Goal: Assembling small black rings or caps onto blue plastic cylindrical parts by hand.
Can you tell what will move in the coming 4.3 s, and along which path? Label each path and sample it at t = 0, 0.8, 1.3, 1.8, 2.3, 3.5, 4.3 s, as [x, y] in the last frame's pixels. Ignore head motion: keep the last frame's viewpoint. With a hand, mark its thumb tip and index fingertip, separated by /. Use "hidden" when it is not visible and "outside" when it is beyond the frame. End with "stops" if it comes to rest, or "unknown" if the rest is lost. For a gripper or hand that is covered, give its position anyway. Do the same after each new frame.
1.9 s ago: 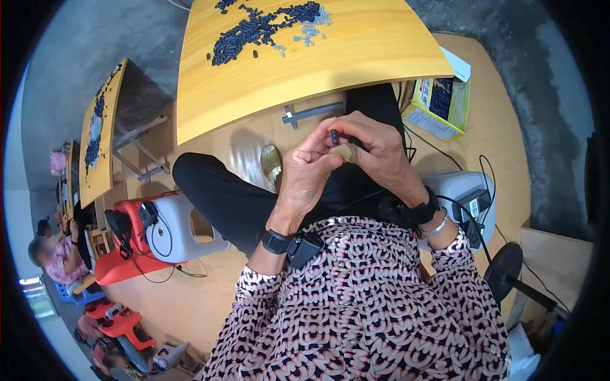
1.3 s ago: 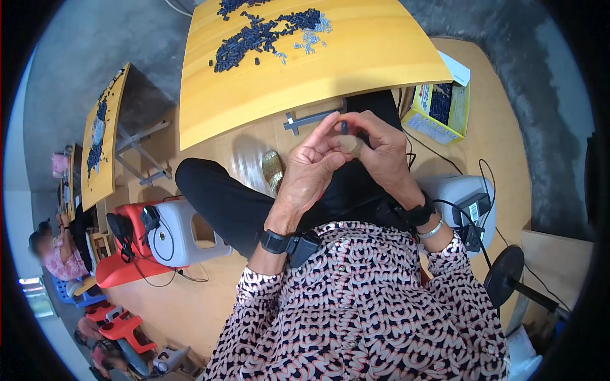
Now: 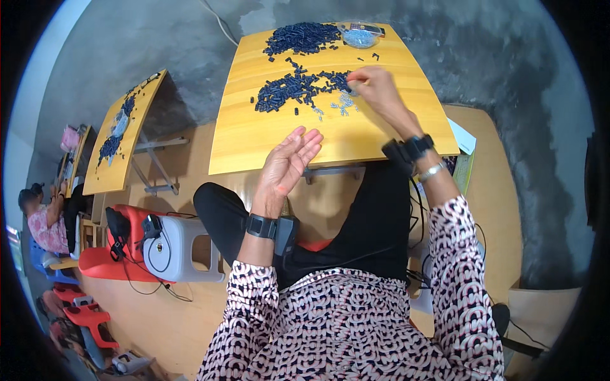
dark blue cylindrical plastic part: hidden hidden [319, 106] [315, 155] [318, 163] [318, 167] [315, 168]
left hand: [297, 136]/[305, 129] [303, 139]/[307, 129] [304, 145]/[309, 134] [310, 162]/[316, 146] [311, 163]/[320, 155] [314, 168]/[322, 159] [308, 168]/[317, 160]
right hand: [356, 82]/[353, 78] [327, 91]/[327, 89] [333, 107]/[325, 101] [329, 159]/[323, 144] [342, 176]/[334, 156] [369, 108]/[363, 108] [360, 115]/[356, 114]

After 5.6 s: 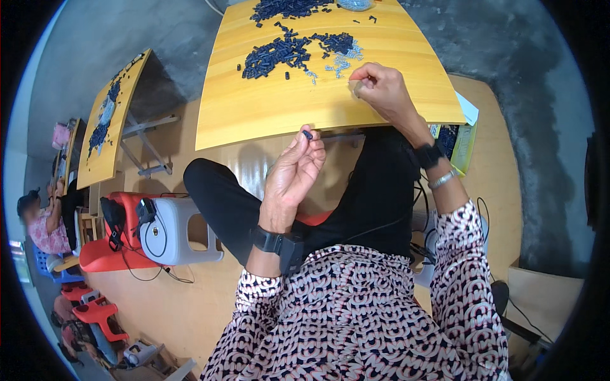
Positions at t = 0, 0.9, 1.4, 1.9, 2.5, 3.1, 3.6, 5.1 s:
dark blue cylindrical plastic part: [307, 134] [322, 137] [324, 140] [326, 142] [328, 144] [327, 147] [338, 151] [306, 114]
tiny silver metal piece: [349, 80] [330, 138] [332, 141] [335, 141] [335, 146] hidden hidden hidden
left hand: [301, 136]/[309, 127] [314, 139]/[321, 130] [317, 142]/[325, 133] [321, 145]/[327, 135] [321, 146]/[328, 137] [318, 148]/[326, 141] [330, 151]/[339, 144] [299, 116]/[305, 110]
right hand: [358, 86]/[356, 83] [339, 143]/[340, 136] [344, 146]/[343, 135] [350, 146]/[347, 134] [354, 151]/[346, 139] [345, 151]/[339, 146] [355, 153]/[348, 148] [347, 76]/[344, 74]

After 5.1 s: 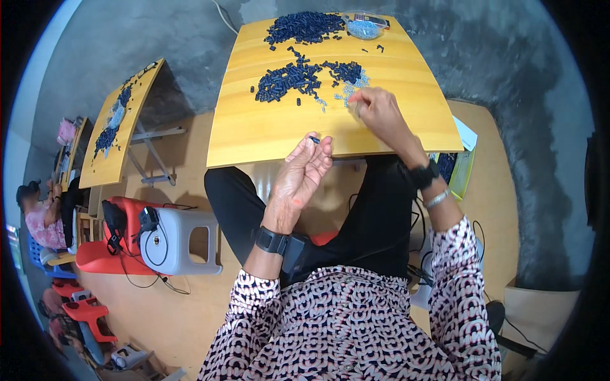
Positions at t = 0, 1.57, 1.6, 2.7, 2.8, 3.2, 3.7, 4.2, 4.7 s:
dark blue cylindrical plastic part: [315, 140] [313, 140] [313, 139] [321, 162] [321, 162] [326, 167] [331, 172] stops
small dark plastic cap: hidden [336, 105] [336, 107] [336, 163] [334, 164] [335, 171] [340, 176] stops
left hand: [308, 143]/[314, 136] [308, 140]/[314, 135] [308, 140]/[313, 135] [313, 163]/[320, 156] [314, 164]/[321, 156] [318, 168]/[324, 161] [323, 174]/[331, 165] stops
right hand: [354, 106]/[352, 104] [340, 103]/[332, 96] [340, 107]/[332, 99] [344, 172]/[336, 156] [343, 173]/[336, 159] [348, 178]/[340, 166] [347, 182]/[345, 171] [346, 186]/[343, 175] [350, 190]/[350, 179]

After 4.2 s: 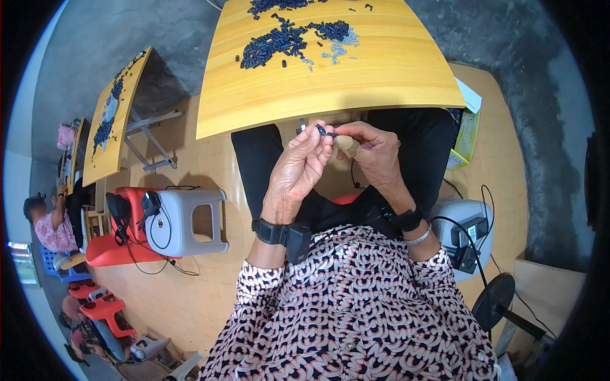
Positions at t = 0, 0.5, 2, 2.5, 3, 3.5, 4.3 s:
dark blue cylindrical plastic part: [321, 130] [322, 129] [327, 130] [329, 131] [329, 132] [328, 135] [335, 136]
left hand: [313, 132]/[321, 122] [313, 131]/[321, 122] [318, 131]/[327, 123] [320, 132]/[328, 123] [323, 134]/[330, 126] [321, 135]/[328, 127] [328, 135]/[336, 122]

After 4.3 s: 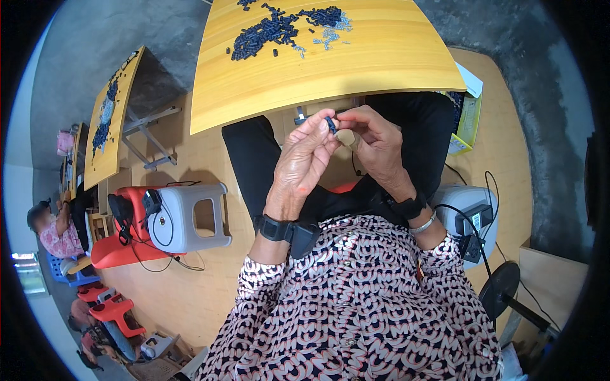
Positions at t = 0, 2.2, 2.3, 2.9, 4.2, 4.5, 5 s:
dark blue cylindrical plastic part: [331, 125] [336, 130] [336, 130] [343, 126] [346, 126] stops
left hand: [323, 124]/[331, 110] [329, 129]/[333, 110] [328, 129]/[333, 111] [350, 148]/[345, 107] [348, 141]/[343, 109] stops

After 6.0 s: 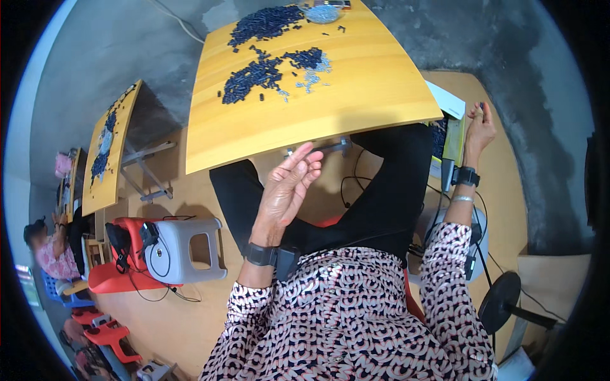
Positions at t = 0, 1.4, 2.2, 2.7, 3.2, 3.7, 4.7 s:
dark blue cylindrical plastic part: [261, 97] [261, 97] [261, 97] [262, 98] [268, 131] [284, 139] [302, 152]
left hand: [304, 163]/[311, 146] [290, 157]/[297, 143] [277, 161]/[283, 147] [273, 159]/[279, 146] [266, 148]/[271, 133] [279, 146]/[289, 142] [299, 154]/[306, 147]
right hand: [478, 110]/[482, 101] [296, 71]/[296, 71] [273, 83]/[264, 84] [272, 94]/[272, 93] [285, 129]/[275, 123] [303, 143]/[285, 132] [323, 158]/[316, 145]

